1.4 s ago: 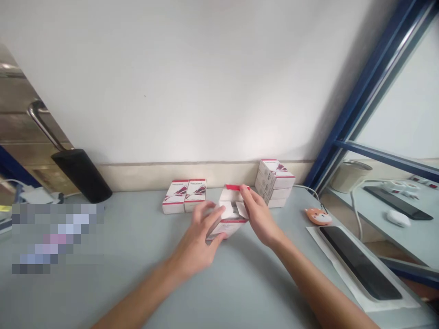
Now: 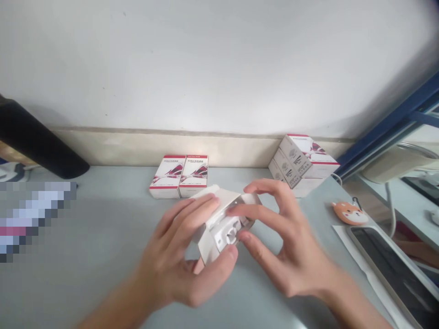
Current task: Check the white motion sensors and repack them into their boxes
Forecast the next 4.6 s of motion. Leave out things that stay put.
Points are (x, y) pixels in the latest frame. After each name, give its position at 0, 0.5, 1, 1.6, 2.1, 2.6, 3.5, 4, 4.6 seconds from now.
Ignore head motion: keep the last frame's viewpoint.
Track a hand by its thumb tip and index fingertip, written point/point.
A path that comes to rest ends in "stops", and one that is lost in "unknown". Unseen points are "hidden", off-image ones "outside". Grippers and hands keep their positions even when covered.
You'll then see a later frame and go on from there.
white and red cardboard sensor box: (221, 228) (226, 218) (221, 211) (219, 215) (220, 214) (219, 213) (227, 213) (223, 214) (231, 212)
small flat white accessory packet: (224, 236) (253, 189) (258, 192) (258, 192) (258, 192) (258, 192) (258, 192) hidden hidden
small white sensor mounting bracket: (232, 235) (239, 213) (235, 205) (235, 206) (235, 208) (243, 208) hidden hidden hidden
left hand: (216, 237)/(229, 247) (214, 229)/(231, 236) (208, 226)/(226, 228) (212, 226)/(226, 228) (211, 225)/(225, 227) (211, 226)/(224, 229) (209, 227)/(226, 230) (214, 230)/(235, 227) (215, 232)/(230, 213)
right hand: (246, 235)/(234, 218) (261, 190)/(261, 190) (269, 189)/(262, 182) (249, 216)/(236, 207) (244, 217)/(236, 199) (243, 218)/(243, 205) (268, 192)/(263, 185) (248, 206)/(235, 195) (251, 201)/(247, 201)

